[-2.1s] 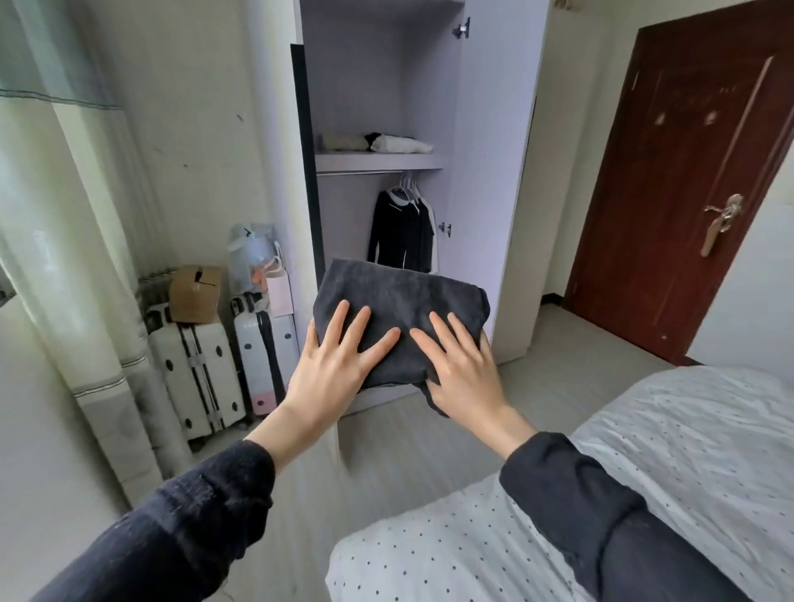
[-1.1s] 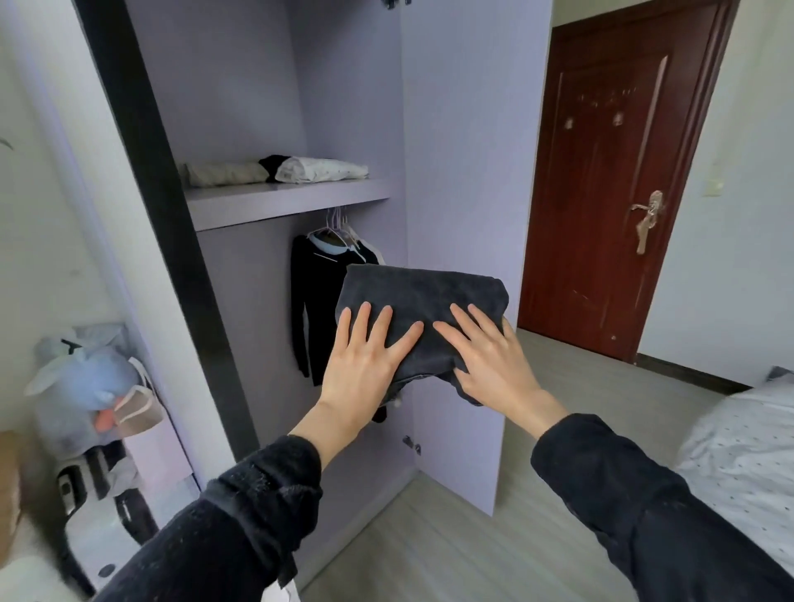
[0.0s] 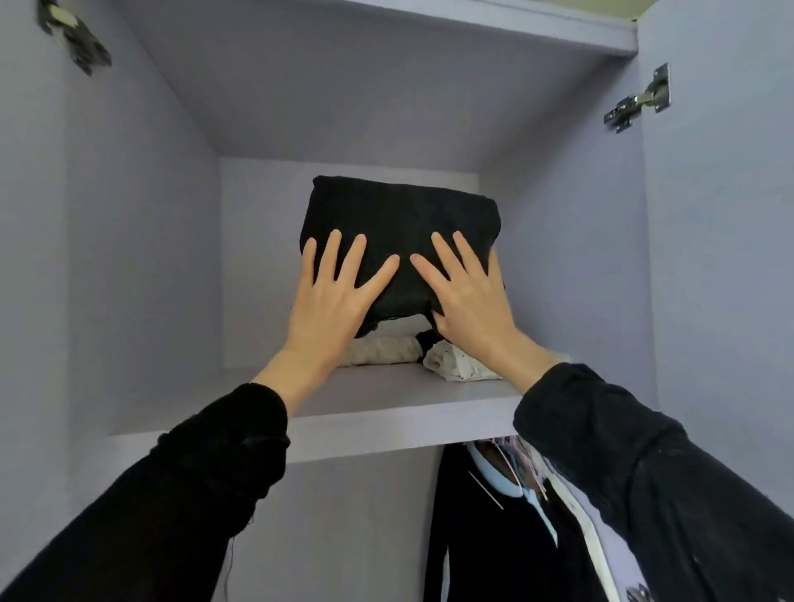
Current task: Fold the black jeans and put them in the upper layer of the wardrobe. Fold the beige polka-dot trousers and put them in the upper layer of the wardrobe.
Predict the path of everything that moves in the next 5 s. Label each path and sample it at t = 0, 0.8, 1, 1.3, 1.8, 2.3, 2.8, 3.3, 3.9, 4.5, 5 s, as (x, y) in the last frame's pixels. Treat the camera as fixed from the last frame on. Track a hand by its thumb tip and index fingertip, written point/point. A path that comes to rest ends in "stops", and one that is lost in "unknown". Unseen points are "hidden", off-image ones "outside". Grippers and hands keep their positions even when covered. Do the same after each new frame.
folded black jeans: (399, 246) (381, 367) (374, 364) (381, 356) (385, 353) (385, 353) hidden hidden hidden hidden hidden
left hand: (338, 309)/(381, 251) (378, 377)/(367, 356) (375, 372)/(361, 354) (382, 362)/(370, 348) (364, 368)/(361, 349) outside unknown
right hand: (436, 320)/(423, 266) (396, 355)/(388, 348) (392, 353)/(380, 346) (388, 348)/(386, 342) (403, 364)/(399, 342) outside/(311, 589) unknown

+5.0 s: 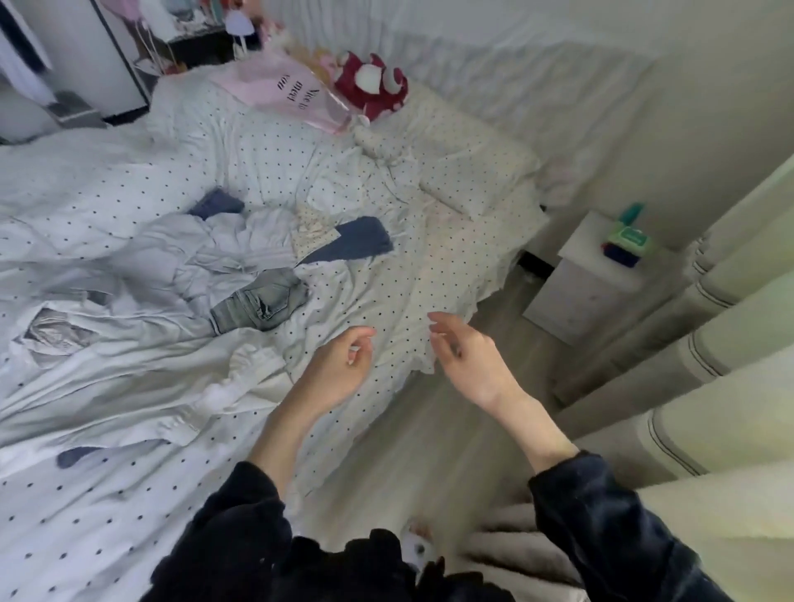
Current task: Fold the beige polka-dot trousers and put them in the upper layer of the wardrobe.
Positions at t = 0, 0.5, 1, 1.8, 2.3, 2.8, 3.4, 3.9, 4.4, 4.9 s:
beige polka-dot trousers: (313, 231) (313, 231) (313, 231) (311, 224) (339, 210) (362, 196) (385, 201) (371, 215) (380, 208) (395, 199)
left hand: (370, 339)/(379, 326) (387, 222)/(387, 217) (361, 190)/(356, 187) (327, 239)/(325, 234) (365, 204)/(360, 208) (352, 236)/(353, 223) (380, 212)/(379, 212) (357, 232)/(345, 215) (366, 225)/(368, 228) (425, 210)/(419, 192)
right hand: (435, 332)/(427, 309) (432, 202)/(422, 194) (397, 158)/(388, 160) (354, 219)/(340, 213) (372, 209)/(362, 208) (417, 172)/(401, 175) (424, 188)/(404, 182) (390, 223)/(369, 209) (397, 198)/(392, 200) (438, 171)/(431, 171)

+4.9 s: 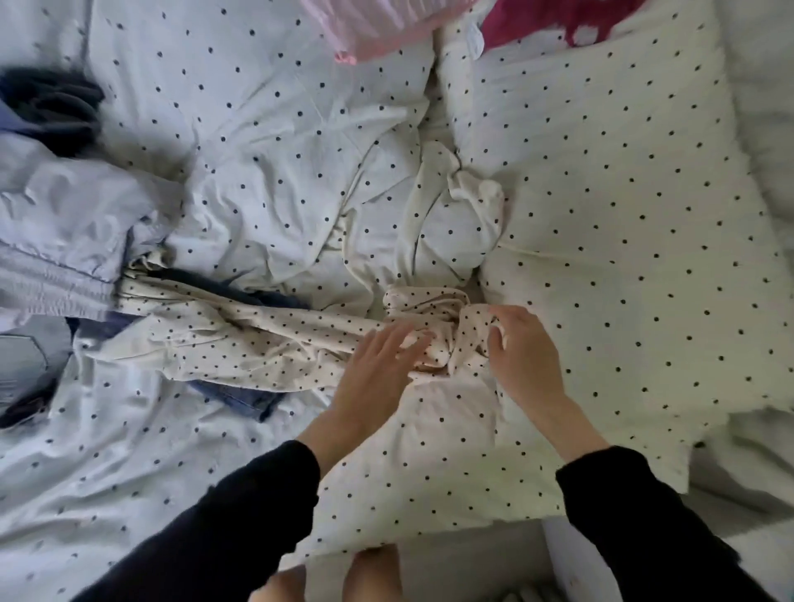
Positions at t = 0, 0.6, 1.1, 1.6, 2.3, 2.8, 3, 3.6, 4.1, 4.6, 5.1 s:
beige polka-dot trousers: (333, 341) (309, 341) (264, 356) (255, 363) (229, 381) (198, 429) (194, 449) outside hidden hidden hidden
left hand: (401, 385)/(418, 340) (182, 361)/(194, 329) (175, 431)/(191, 410) (169, 447)/(185, 436) (223, 488)/(236, 440) (166, 403)/(185, 399) (166, 386)/(189, 353) unknown
right hand: (496, 328)/(488, 309) (276, 385)/(271, 345) (224, 442)/(261, 422) (262, 458)/(275, 447) (250, 471)/(238, 474) (128, 495)/(237, 399) (118, 453)/(182, 414) (370, 230)/(318, 307) unknown

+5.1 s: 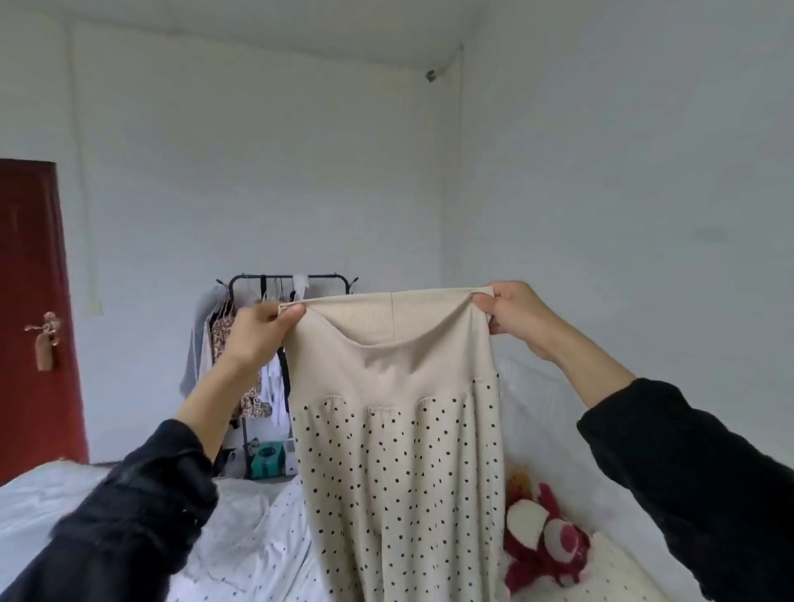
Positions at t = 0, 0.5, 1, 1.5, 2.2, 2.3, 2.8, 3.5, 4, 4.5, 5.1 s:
beige polka-dot trousers: (403, 509) outside outside outside outside outside outside outside outside outside outside
left hand: (306, 305)/(298, 329) (254, 549)/(253, 560) (429, 582)/(431, 595) outside outside outside outside outside outside outside outside
right hand: (476, 298)/(478, 313) (393, 582)/(387, 584) outside outside outside outside outside outside outside outside outside

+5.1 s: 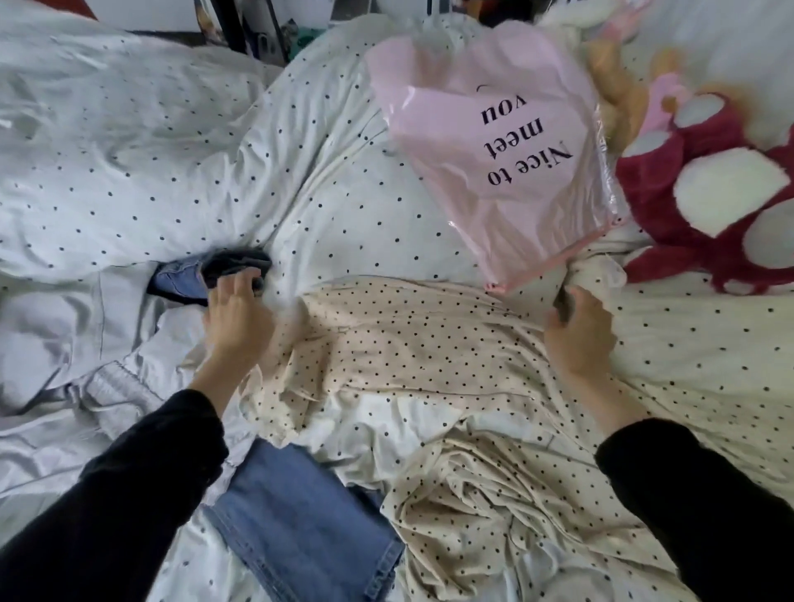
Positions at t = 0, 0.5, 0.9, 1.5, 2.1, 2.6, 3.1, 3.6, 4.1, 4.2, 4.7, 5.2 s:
beige polka-dot trousers: (509, 410) (509, 410) (535, 449) (534, 469) (531, 509) (477, 470) (490, 484) (514, 510) (519, 497) (517, 491) (529, 478) (473, 434)
left hand: (253, 305)/(250, 272) (383, 466)/(375, 463) (398, 493)/(388, 506) (295, 491)/(293, 454) (258, 499)/(246, 511) (248, 569)/(257, 538) (216, 598)/(235, 576) outside/(245, 580) (391, 482)/(411, 469) (425, 477)/(433, 465) (317, 408)/(318, 379) (267, 356)/(246, 353)
right hand: (555, 310)/(565, 294) (460, 488)/(451, 459) (498, 526)/(504, 473) (448, 483)/(439, 472) (517, 476)/(529, 525) (412, 561)/(415, 541) (429, 582)/(424, 577) outside (546, 548)/(540, 533) (554, 534)/(547, 519) (492, 442)/(488, 411) (361, 413)/(359, 377)

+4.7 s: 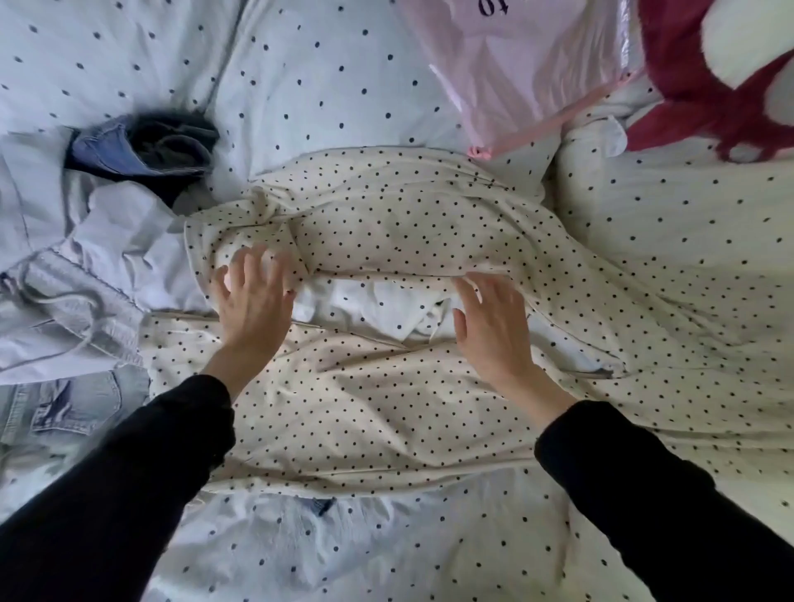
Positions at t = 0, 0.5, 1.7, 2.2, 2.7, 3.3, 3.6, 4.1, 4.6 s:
beige polka-dot trousers: (496, 348) (445, 310) (456, 330) (456, 330) (471, 337) (492, 370) (493, 386) (515, 360) (517, 297)
left hand: (282, 292)/(279, 261) (219, 238)/(195, 236) (248, 340)/(238, 293) (428, 506)/(449, 456) (498, 463)/(520, 449) (524, 516)/(534, 512) (514, 531)/(515, 530) (503, 410)/(493, 396) (489, 218)/(487, 210)
right hand: (463, 317)/(461, 288) (330, 295)/(325, 258) (370, 383)/(361, 337) (555, 467)/(556, 421) (764, 457)/(756, 418) outside outside outside outside

